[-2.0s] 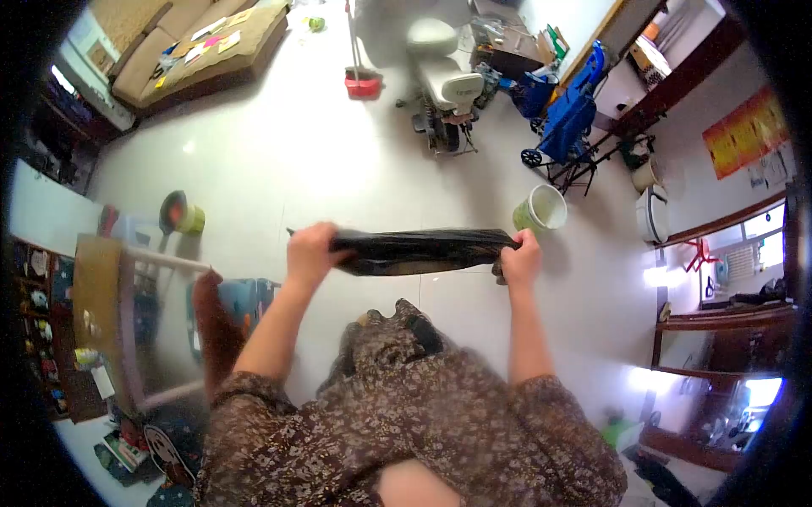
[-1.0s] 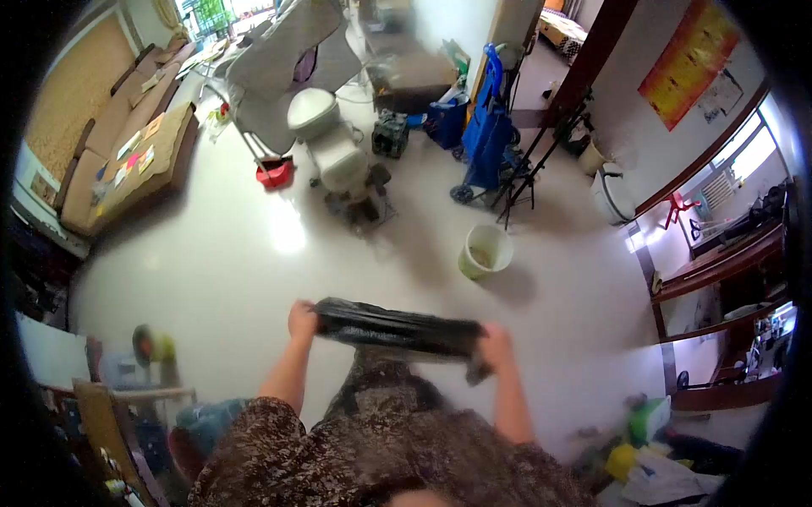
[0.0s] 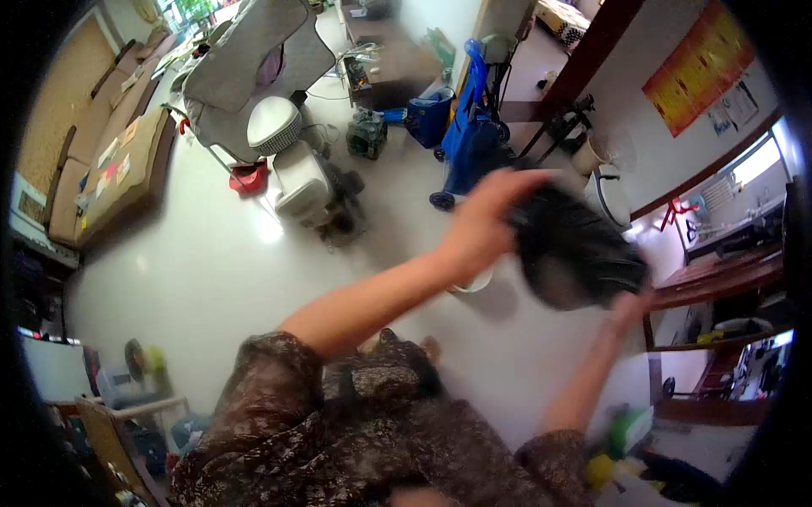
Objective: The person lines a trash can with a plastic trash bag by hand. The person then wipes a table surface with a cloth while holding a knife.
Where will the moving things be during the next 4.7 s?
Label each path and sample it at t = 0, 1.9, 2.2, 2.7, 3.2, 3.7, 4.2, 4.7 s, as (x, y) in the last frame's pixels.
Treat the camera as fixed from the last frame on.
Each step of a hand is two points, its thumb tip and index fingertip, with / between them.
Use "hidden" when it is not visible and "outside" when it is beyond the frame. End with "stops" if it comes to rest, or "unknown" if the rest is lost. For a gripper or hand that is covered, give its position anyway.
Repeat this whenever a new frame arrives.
black plastic trash bag: (574, 247) (480, 266) (470, 297) (492, 272) (463, 269) (478, 273) (460, 274) (455, 280)
gray cloth: hidden (523, 325) (519, 333) (523, 320) (480, 299) (498, 303) (483, 295) (485, 302)
left hand: (507, 228)/(522, 192) (427, 264)/(428, 263) (424, 268)/(423, 264) (455, 254)/(456, 247) (439, 258)/(440, 253) (460, 266)/(462, 259) (442, 264)/(439, 261) (432, 270)/(431, 272)
right hand: (613, 289)/(618, 269) (540, 309)/(540, 300) (531, 319)/(530, 312) (533, 311)/(529, 302) (489, 291)/(489, 283) (507, 295)/(507, 290) (486, 283)/(492, 281) (488, 287)/(487, 288)

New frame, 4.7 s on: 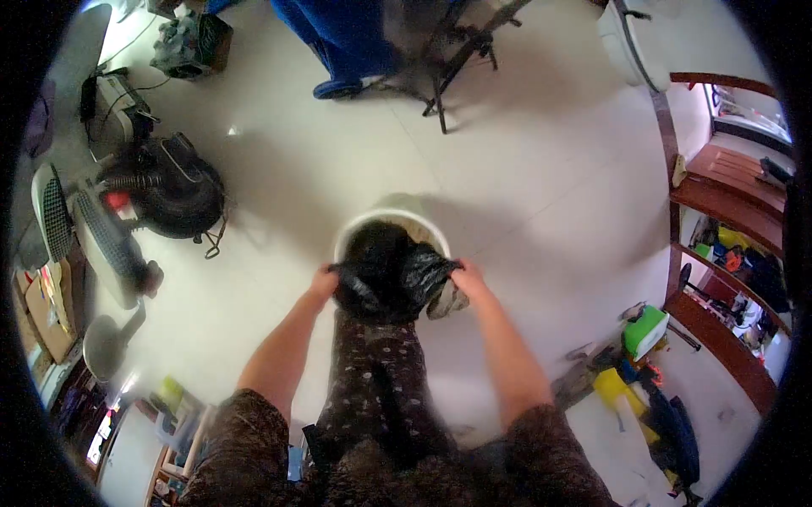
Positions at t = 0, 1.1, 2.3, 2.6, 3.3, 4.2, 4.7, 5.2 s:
black plastic trash bag: (387, 273) outside outside outside outside outside outside outside
green trash can with white rim: (395, 246) (270, 408) outside outside outside outside outside outside
gray cloth: (447, 302) (432, 492) outside outside outside outside outside outside
left hand: (341, 270)/(342, 266) outside (170, 503)/(176, 491) outside/(183, 506) outside outside (251, 480)/(252, 468) outside
right hand: (450, 271)/(449, 264) (416, 481)/(397, 470) outside outside unknown

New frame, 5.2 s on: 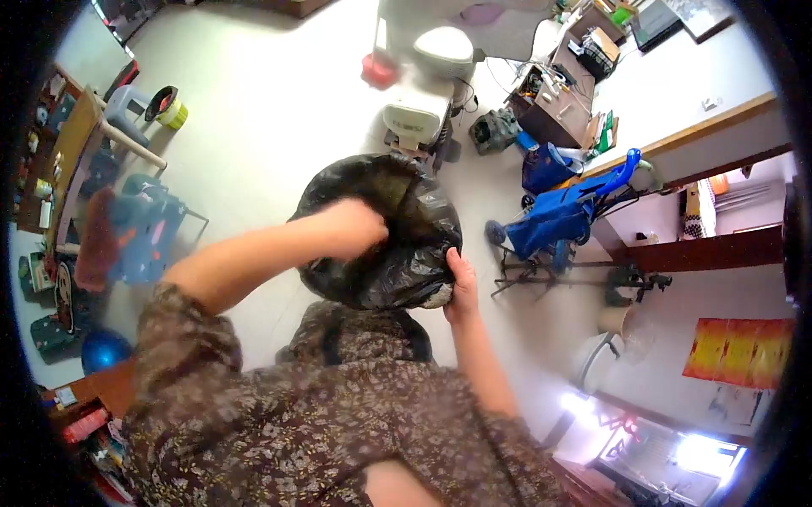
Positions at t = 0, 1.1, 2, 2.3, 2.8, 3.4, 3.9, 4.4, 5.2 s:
black plastic trash bag: (383, 231) (294, 175) (234, 82) (225, 46) (198, 18) outside outside outside outside
green trash can with white rim: (383, 233) (294, 175) (234, 83) (225, 47) (197, 15) outside outside outside outside
gray cloth: (438, 298) (406, 267) (279, 127) (279, 73) (227, 45) outside outside outside outside
left hand: (363, 238)/(371, 236) (234, 175)/(232, 175) (187, 104)/(189, 108) (184, 66)/(184, 71) (168, 34)/(167, 40) outside/(190, 1) outside outside outside
right hand: (452, 249)/(435, 244) (425, 212)/(414, 225) (285, 84)/(284, 110) (271, 51)/(267, 68) (220, 38)/(220, 40) outside outside outside outside

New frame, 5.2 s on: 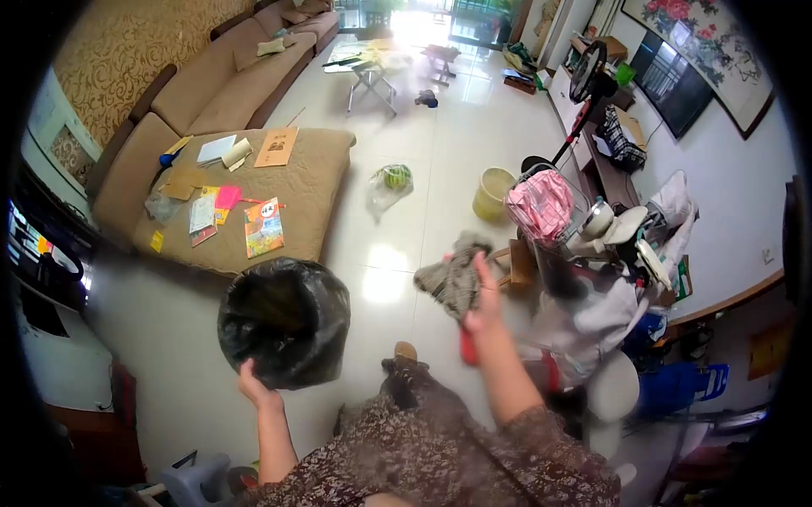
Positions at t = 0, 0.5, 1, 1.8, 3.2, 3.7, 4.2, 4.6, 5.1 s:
black plastic trash bag: (284, 323) (287, 240) (306, 173) (357, 120) (330, 65) (297, 81) (288, 81) (300, 81) (318, 93)
green trash can with white rim: (284, 323) (287, 240) (306, 173) (357, 122) (331, 66) (297, 81) (288, 81) (300, 81) (318, 93)
gray cloth: (453, 278) (459, 247) (456, 231) (486, 105) (402, 40) (366, 39) (353, 44) (344, 45) (343, 56)
left hand: (247, 360)/(251, 354) (254, 249)/(257, 251) (277, 162)/(276, 170) (346, 107)/(338, 115) (331, 61)/(328, 67) (291, 78)/(288, 84) (280, 78)/(273, 83) (291, 78)/(288, 84) (305, 93)/(303, 97)
right hand: (484, 257)/(462, 251) (472, 232)/(463, 235) (473, 219)/(464, 222) (491, 100)/(486, 105) (403, 35)/(400, 40) (367, 35)/(365, 40) (355, 40)/(354, 46) (346, 42)/(346, 47) (345, 51)/(345, 57)

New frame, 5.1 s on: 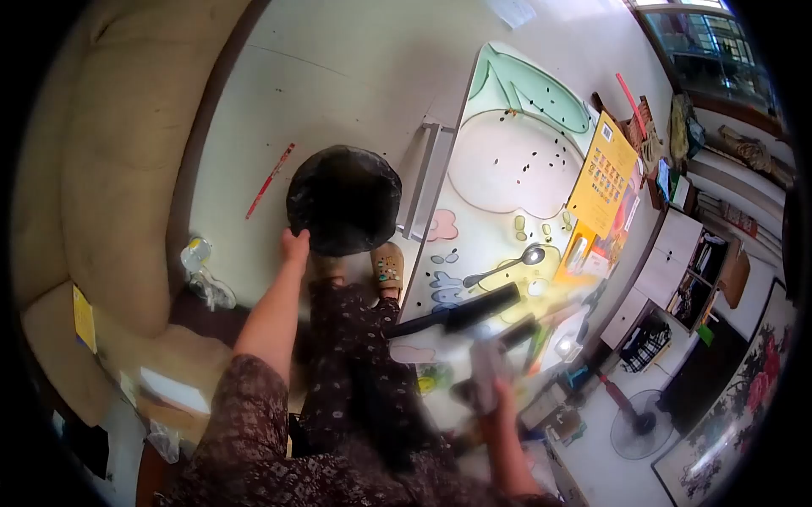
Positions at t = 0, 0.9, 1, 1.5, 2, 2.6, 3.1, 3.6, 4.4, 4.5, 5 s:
gray cloth: (482, 375) (475, 392) (479, 398) (507, 405) (470, 404) (343, 327) (329, 365) (333, 303) (362, 304) (385, 278) (459, 347)
black kitchen knife: (463, 312) (463, 312) (470, 312) (488, 325) (410, 340) (325, 365) (306, 341) (318, 375) (320, 383) (323, 382) (347, 368)
left hand: (305, 230)/(296, 229) (391, 316)/(384, 304) (413, 334)/(398, 315) (451, 367)/(433, 356) (382, 414)/(381, 419) (318, 430)/(333, 440) (300, 417)/(314, 427) (306, 443)/(316, 453) (302, 461)/(316, 467) (299, 462)/(316, 468) (338, 452)/(311, 433)
right hand: (500, 382)/(486, 369) (484, 401)/(475, 388) (487, 407)/(477, 393) (512, 413)/(506, 396) (466, 425)/(493, 392) (379, 349)/(360, 335) (366, 382)/(343, 358) (364, 332)/(333, 313) (388, 344)/(367, 317) (402, 311)/(390, 276) (469, 357)/(481, 324)

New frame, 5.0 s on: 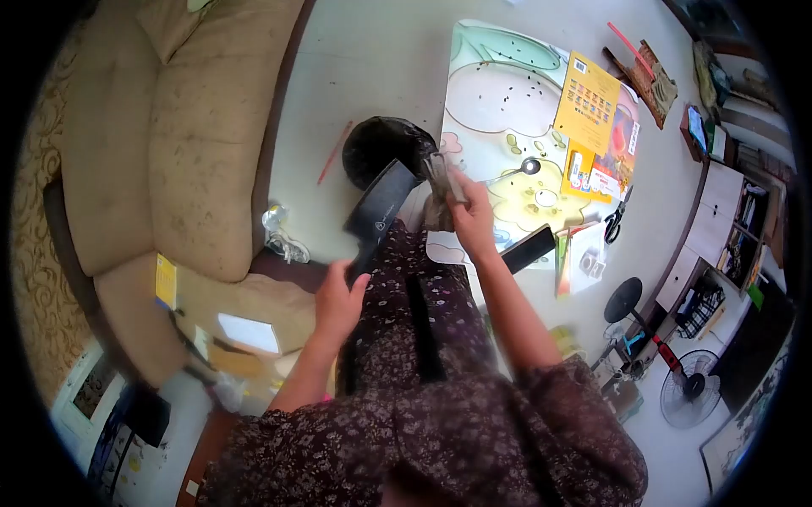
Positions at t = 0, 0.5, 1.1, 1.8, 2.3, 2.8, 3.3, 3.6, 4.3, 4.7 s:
gray cloth: (441, 188) (453, 221) (479, 199) (483, 194) (479, 210) (426, 288) (523, 241) (562, 188) (495, 172) (533, 189)
black kitchen knife: (377, 214) (356, 224) (347, 207) (362, 189) (420, 155) (430, 169) (391, 156) (370, 167) (347, 174) (340, 187)
metal spoon: (515, 172) (515, 172) (515, 172) (520, 172) (489, 190) (437, 216) (398, 193) (384, 202) (369, 204) (366, 212)
left hand: (365, 276)/(349, 263) (356, 271)/(348, 265) (364, 259)/(360, 263) (375, 248)/(372, 256) (423, 218)/(414, 221) (431, 238)/(420, 232) (410, 222)/(396, 219) (393, 226)/(380, 226) (379, 231)/(367, 233) (379, 240)/(366, 241)
right hand: (451, 197)/(453, 170) (461, 230)/(467, 204) (501, 184)/(500, 189) (503, 179)/(501, 190) (474, 220)/(474, 223) (437, 251)/(440, 248) (539, 236)/(538, 227) (547, 204)/(571, 192) (488, 203)/(499, 178) (522, 214)/(540, 197)

